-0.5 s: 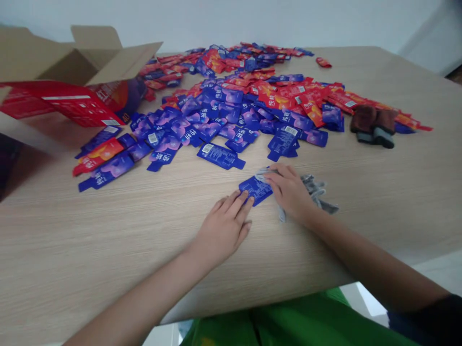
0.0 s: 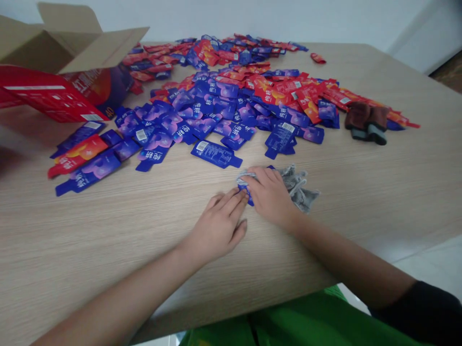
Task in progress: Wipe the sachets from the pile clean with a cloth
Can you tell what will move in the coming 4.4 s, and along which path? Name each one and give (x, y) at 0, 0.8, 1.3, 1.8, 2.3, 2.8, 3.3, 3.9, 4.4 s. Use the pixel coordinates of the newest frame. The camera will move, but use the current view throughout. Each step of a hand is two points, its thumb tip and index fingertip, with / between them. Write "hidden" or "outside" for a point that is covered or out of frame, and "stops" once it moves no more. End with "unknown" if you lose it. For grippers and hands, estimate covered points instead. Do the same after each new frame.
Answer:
grey cloth: (295, 186) (315, 186) (298, 188) (288, 201) (306, 201) (331, 197) (313, 196) (312, 200) (302, 222)
blue sachet: (250, 191) (262, 188) (252, 197) (267, 194) stops
right hand: (251, 187)/(241, 180) (272, 175)/(262, 176) (255, 184)/(247, 187) (272, 178)/(265, 180) (292, 176)/(288, 178) (288, 188)/(284, 191) (263, 196)/(259, 201) (263, 199)/(258, 203) (279, 193)/(271, 195)

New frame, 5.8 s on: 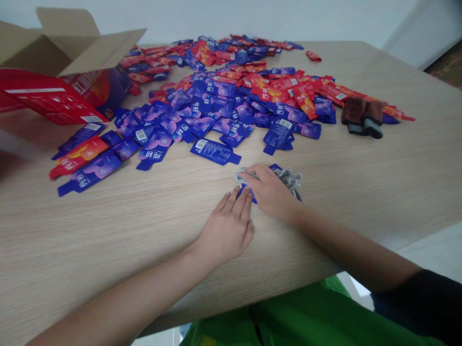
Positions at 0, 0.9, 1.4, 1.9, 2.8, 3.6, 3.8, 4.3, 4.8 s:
grey cloth: (289, 183) (316, 186) (294, 187) (286, 189) (300, 184) (275, 202) (294, 181) (287, 182) (284, 184)
right hand: (254, 186)/(239, 174) (278, 182)/(269, 171) (260, 188)/(250, 176) (257, 192)/(239, 183) (274, 171)/(260, 164) (260, 175)/(244, 168) (261, 182)/(248, 175) (254, 182)/(240, 178) (257, 181)/(242, 176)

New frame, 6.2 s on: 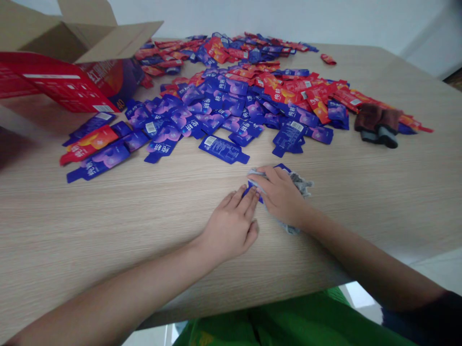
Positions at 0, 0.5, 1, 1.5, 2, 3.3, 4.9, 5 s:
grey cloth: (300, 188) (298, 189) (299, 182) (287, 175) (289, 176) (317, 197) stops
blue sachet: (262, 187) (263, 186) (259, 189) (267, 184) (267, 184) (271, 185) hidden (75, 131)
right hand: (260, 191)/(248, 179) (264, 188)/(248, 177) (267, 185)/(250, 174) (280, 176)/(264, 160) (284, 171)/(270, 158) (296, 170)/(285, 167) (287, 179)/(275, 176) (286, 180)/(275, 176)

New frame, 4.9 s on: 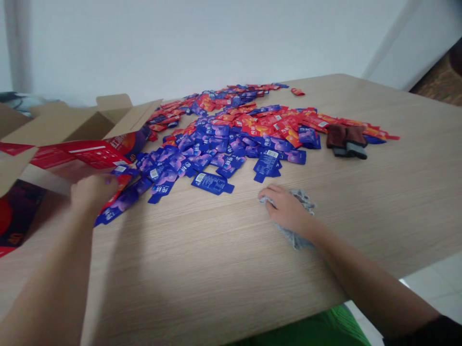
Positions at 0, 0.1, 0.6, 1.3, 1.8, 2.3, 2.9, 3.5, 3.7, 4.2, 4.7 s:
grey cloth: (297, 213) (299, 214) (300, 211) (301, 212) (299, 213) (262, 221) (288, 218) (267, 227) (265, 220) (266, 227) (262, 224)
blue sachet: (211, 183) (211, 183) (224, 198) (233, 224) (243, 223) (242, 223) (244, 222) (239, 224) (242, 218) (237, 220) (237, 222)
right hand: (270, 202)/(259, 201) (270, 203)/(259, 201) (271, 204)/(259, 202) (271, 204)/(259, 202) (271, 203)/(259, 200) (253, 198)/(243, 192) (266, 207)/(256, 198) (251, 218)/(242, 205) (254, 207)/(247, 192) (259, 215)/(248, 204) (246, 216)/(243, 211)

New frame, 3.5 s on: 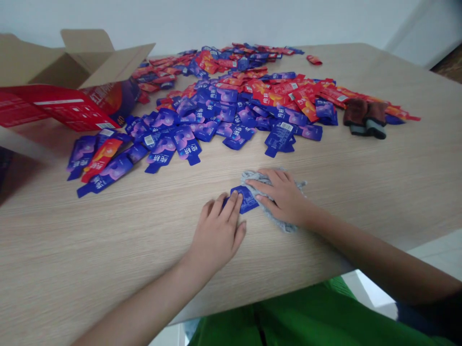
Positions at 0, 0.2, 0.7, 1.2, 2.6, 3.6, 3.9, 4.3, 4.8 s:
grey cloth: (278, 202) (279, 194) (277, 202) (272, 199) (282, 203) (266, 206) (288, 208) (265, 204) (277, 202)
blue sachet: (250, 197) (253, 191) (247, 193) (246, 195) (251, 195) (242, 202) (253, 195) (244, 202) (253, 195)
right hand: (261, 193)/(251, 179) (268, 180)/(260, 165) (269, 189)/(257, 179) (255, 191)/(251, 186) (263, 189)/(261, 184) (246, 194)/(244, 188) (270, 191)/(269, 187) (250, 195)/(247, 192) (264, 184)/(261, 180)

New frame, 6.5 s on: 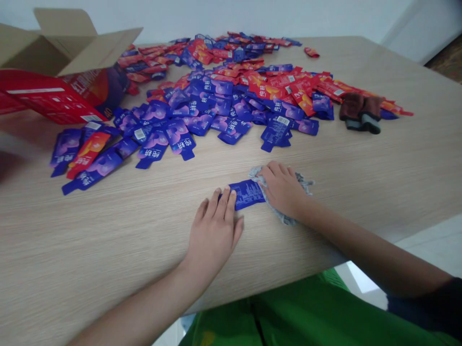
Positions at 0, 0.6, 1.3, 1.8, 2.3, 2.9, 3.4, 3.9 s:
grey cloth: (279, 196) (264, 197) (267, 198) (258, 201) (260, 193) (271, 193) (275, 198) (257, 195)
blue sachet: (249, 193) (239, 195) (241, 194) (236, 202) (242, 194) (246, 193) (244, 194) (234, 205)
right hand: (264, 183)/(262, 178) (245, 188)/(242, 185) (248, 188)/(248, 183) (239, 191)/(236, 189) (250, 179)/(246, 174) (255, 178)/(254, 173) (256, 186)/(255, 181) (237, 189)/(234, 186)

